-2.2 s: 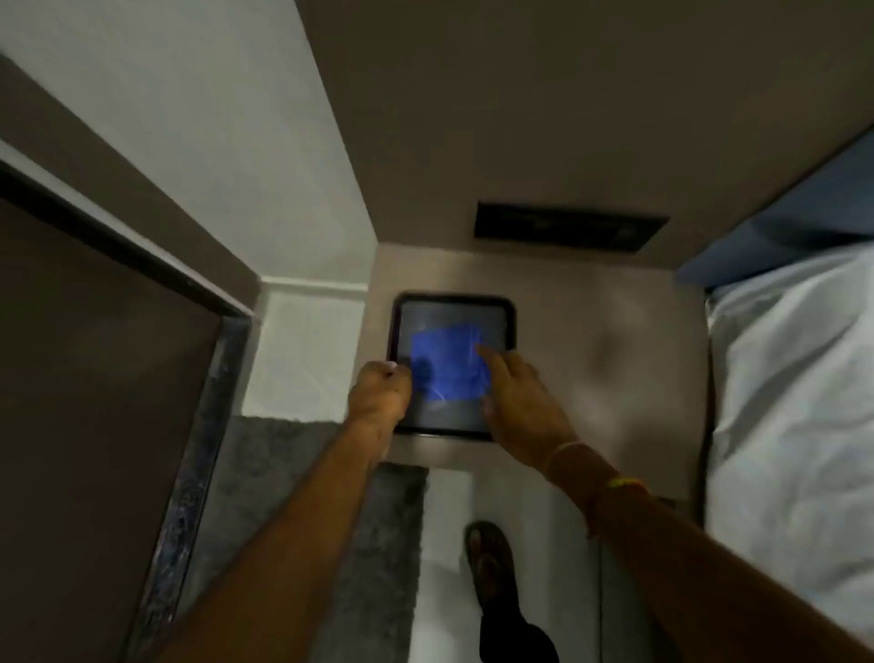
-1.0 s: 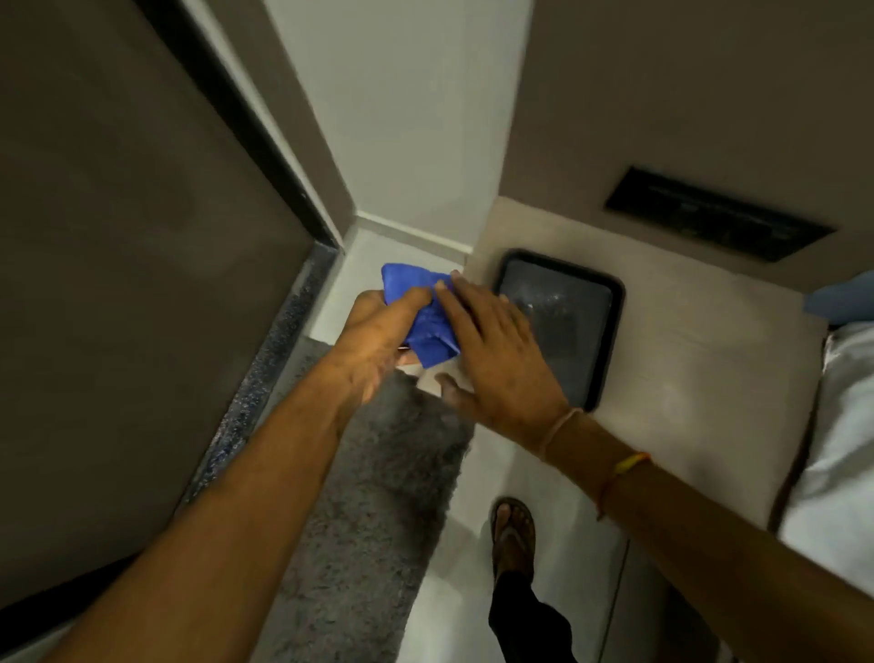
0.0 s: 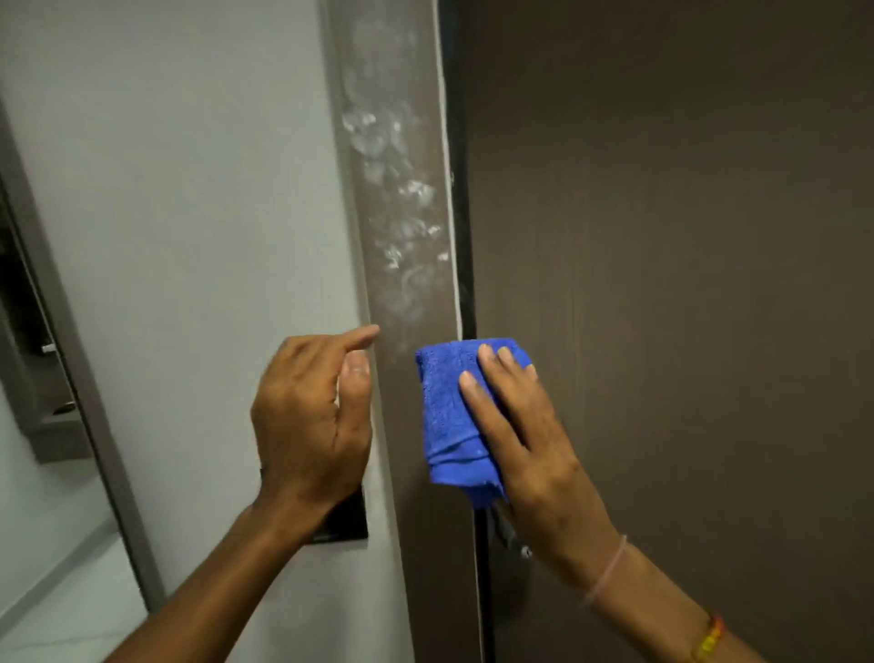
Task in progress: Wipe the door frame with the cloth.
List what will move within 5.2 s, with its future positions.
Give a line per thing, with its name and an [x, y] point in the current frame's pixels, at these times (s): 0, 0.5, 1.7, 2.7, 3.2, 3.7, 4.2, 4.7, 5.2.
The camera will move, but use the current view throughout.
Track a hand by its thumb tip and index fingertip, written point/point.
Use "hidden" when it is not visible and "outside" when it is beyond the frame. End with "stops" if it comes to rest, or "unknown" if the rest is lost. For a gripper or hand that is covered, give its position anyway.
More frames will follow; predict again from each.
folded blue cloth: [471, 414] [424, 335] [410, 238] [407, 207] [403, 155] [392, 118] [392, 109] [393, 136] [393, 112]
left hand: [344, 349]/[369, 332] [317, 233]/[290, 161] [325, 234]/[292, 166] [307, 175]/[265, 92] [309, 177]/[269, 98] stops
right hand: [472, 425]/[476, 366] [409, 399]/[389, 309] [352, 258]/[367, 180] [347, 238]/[358, 159] [338, 182]/[351, 96] [329, 157]/[333, 57] [327, 145]/[333, 50] [331, 172]/[340, 82] [332, 150]/[340, 58]

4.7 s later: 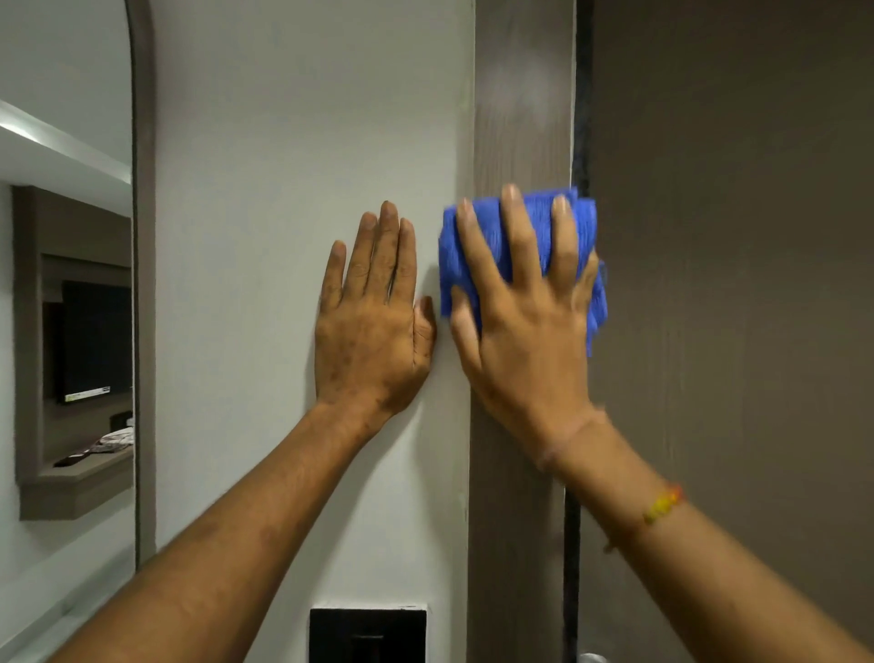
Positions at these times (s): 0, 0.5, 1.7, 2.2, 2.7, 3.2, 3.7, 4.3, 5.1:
folded blue cloth: [520, 261] [522, 240] [519, 335] [517, 297] [515, 317] [521, 274] [520, 238] [518, 333] [556, 401]
left hand: [424, 291]/[399, 218] [421, 294]/[398, 219] [423, 296]/[398, 220] [426, 292]/[399, 220] [425, 292]/[401, 219] [423, 293]/[400, 221] [423, 294]/[399, 222] [424, 297]/[400, 222] [472, 365]/[463, 326]
right hand: [451, 288]/[474, 209] [456, 268]/[477, 189] [450, 364]/[467, 286] [446, 315]/[469, 236] [438, 340]/[464, 256] [449, 297]/[476, 217] [452, 265]/[475, 180] [446, 363]/[464, 280] [512, 440]/[515, 358]

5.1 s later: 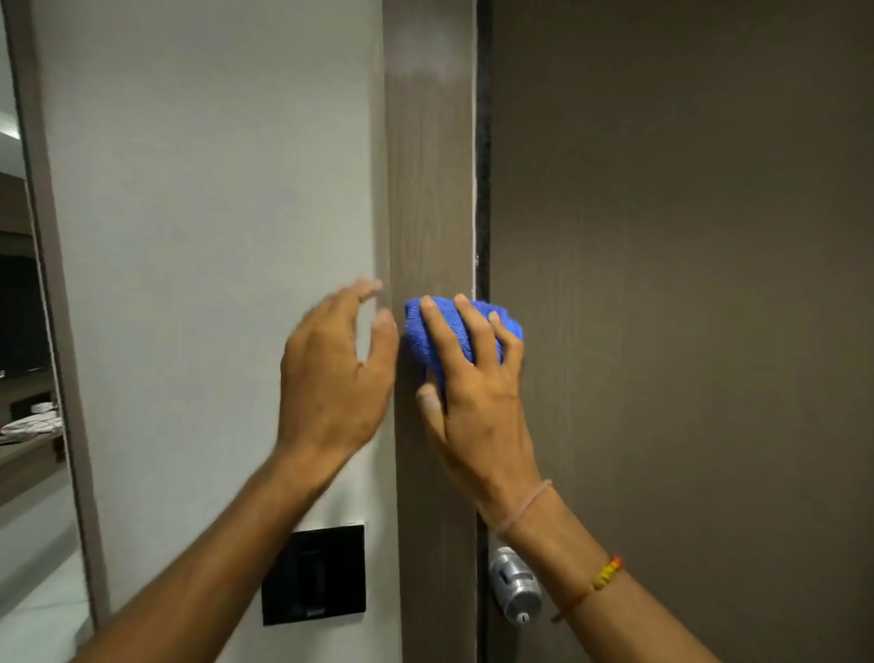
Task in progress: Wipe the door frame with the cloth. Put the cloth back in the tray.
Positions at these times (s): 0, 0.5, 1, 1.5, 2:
folded blue cloth: [462, 339] [754, 648] hidden hidden hidden
left hand: [387, 310]/[380, 278] [768, 639]/[764, 642] outside outside unknown
right hand: [427, 374]/[426, 304] outside/[842, 548] unknown

